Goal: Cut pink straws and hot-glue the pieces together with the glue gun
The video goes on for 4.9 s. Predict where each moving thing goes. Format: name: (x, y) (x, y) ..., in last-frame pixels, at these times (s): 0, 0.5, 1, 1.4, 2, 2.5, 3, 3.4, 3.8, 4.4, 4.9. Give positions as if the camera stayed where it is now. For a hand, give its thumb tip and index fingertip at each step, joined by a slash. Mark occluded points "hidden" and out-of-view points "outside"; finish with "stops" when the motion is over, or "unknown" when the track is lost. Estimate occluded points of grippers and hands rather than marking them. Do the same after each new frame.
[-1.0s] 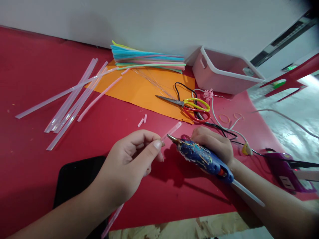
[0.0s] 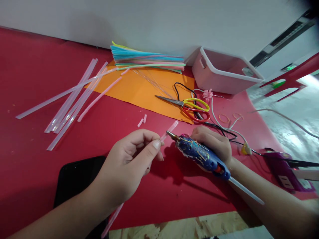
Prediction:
blue hot glue gun: (203, 157) (204, 154) (205, 153) (206, 153) (206, 152) (206, 151) (207, 150) (214, 148) (203, 159) (202, 157) (203, 155)
right hand: (190, 149)/(188, 147) (189, 148)/(190, 145) (189, 148)/(191, 145) (189, 148)/(191, 145) (189, 148)/(191, 144) (189, 148)/(192, 142) (190, 146)/(192, 141) (194, 143)/(197, 142) (191, 152)/(187, 149) (191, 149)/(188, 147) (190, 148)/(189, 146)

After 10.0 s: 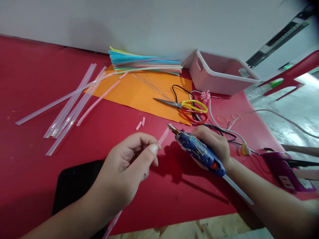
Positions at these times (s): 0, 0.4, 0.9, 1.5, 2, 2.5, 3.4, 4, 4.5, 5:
blue hot glue gun: (200, 152) (201, 152) (212, 159) (187, 149) (185, 161) stops
long pink straw: (160, 141) (160, 141) (160, 141) (165, 144) (177, 164) (182, 173) (147, 129) (124, 168) (122, 165) (121, 167)
scissors with yellow and red handles: (182, 106) (182, 106) (182, 106) (182, 106) (182, 106) (182, 106) (182, 106) (180, 106) (185, 105) (188, 124)
left hand: (156, 144)/(156, 153) (156, 145)/(156, 154) (155, 143)/(156, 151) (159, 150)/(161, 156) (167, 171)/(173, 169) (170, 178)/(177, 178) (150, 132)/(148, 139) (137, 129)/(134, 132) (132, 127)/(129, 131) (134, 128)/(132, 133)
right hand: (187, 146)/(188, 145) (189, 146)/(189, 145) (196, 148)/(195, 148) (192, 146)/(183, 139) (202, 174)/(193, 150) (191, 173)/(188, 172) (232, 107)/(229, 124) (188, 112)/(186, 110) (180, 112)/(190, 121) (177, 127)/(208, 142)

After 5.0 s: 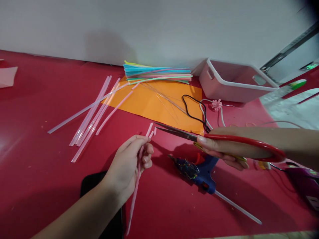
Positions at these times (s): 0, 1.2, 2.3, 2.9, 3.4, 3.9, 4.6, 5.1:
long pink straw: (138, 177) (137, 179) (133, 183) (134, 183) (134, 183) (139, 182) (147, 192) (141, 185)
scissors with yellow and red handles: (204, 140) (197, 147) (197, 149) (197, 147) (199, 143) (201, 115) stops
short pink straw piece: hidden hidden hidden hidden (159, 140) hidden hidden (165, 131)
left hand: (148, 138)/(147, 144) (152, 140)/(149, 148) (151, 139)/(147, 145) (153, 139)/(149, 146) (153, 140)/(149, 147) (157, 140)/(154, 148) (171, 151)/(170, 159) (155, 140)/(154, 149)
right hand: (192, 141)/(223, 156) (182, 150)/(223, 171) (181, 156)/(216, 164) (187, 143)/(219, 165) (188, 143)/(227, 163) (201, 121)/(213, 122) (174, 149)/(165, 140) (162, 130)/(160, 127)

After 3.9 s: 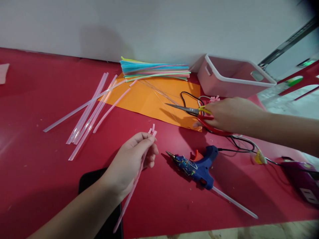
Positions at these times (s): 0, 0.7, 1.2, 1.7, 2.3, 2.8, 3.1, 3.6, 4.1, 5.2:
blue hot glue gun: (197, 170) (197, 170) (197, 170) (197, 170) (197, 170) (194, 168) (192, 168) (213, 159) (199, 166) (198, 165)
long pink straw: (137, 179) (145, 189) (139, 182) (140, 179) (152, 159) (153, 164) (162, 179) (153, 167) (166, 146) (169, 150)
short pink straw piece: hidden hidden (163, 128) (153, 127) hidden hidden hidden hidden (156, 134) (156, 134)
left hand: (155, 137)/(152, 145) (169, 148)/(168, 156) (153, 137)/(152, 146) (151, 135)/(149, 141) (162, 141)/(159, 144) (165, 145)/(162, 149) (172, 154)/(171, 161) (164, 148)/(161, 153) (164, 150)/(161, 158) (168, 154)/(165, 158)
right hand: (199, 118)/(211, 119) (172, 146)/(163, 137) (161, 127)/(158, 124) (152, 122)/(152, 127) (159, 117)/(165, 120) unknown

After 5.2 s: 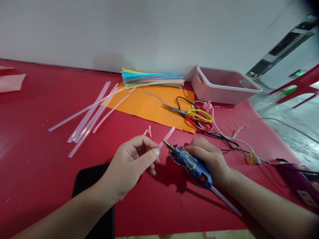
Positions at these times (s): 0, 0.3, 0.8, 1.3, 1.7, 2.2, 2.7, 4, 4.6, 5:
left hand: (159, 149)/(156, 153) (160, 151)/(156, 154) (160, 151)/(158, 154) (160, 151)/(158, 154) (160, 152)/(157, 155) (159, 152)/(156, 156) (159, 152)/(157, 155) (159, 143)/(161, 150) (161, 149)/(157, 156) (160, 148)/(157, 157)

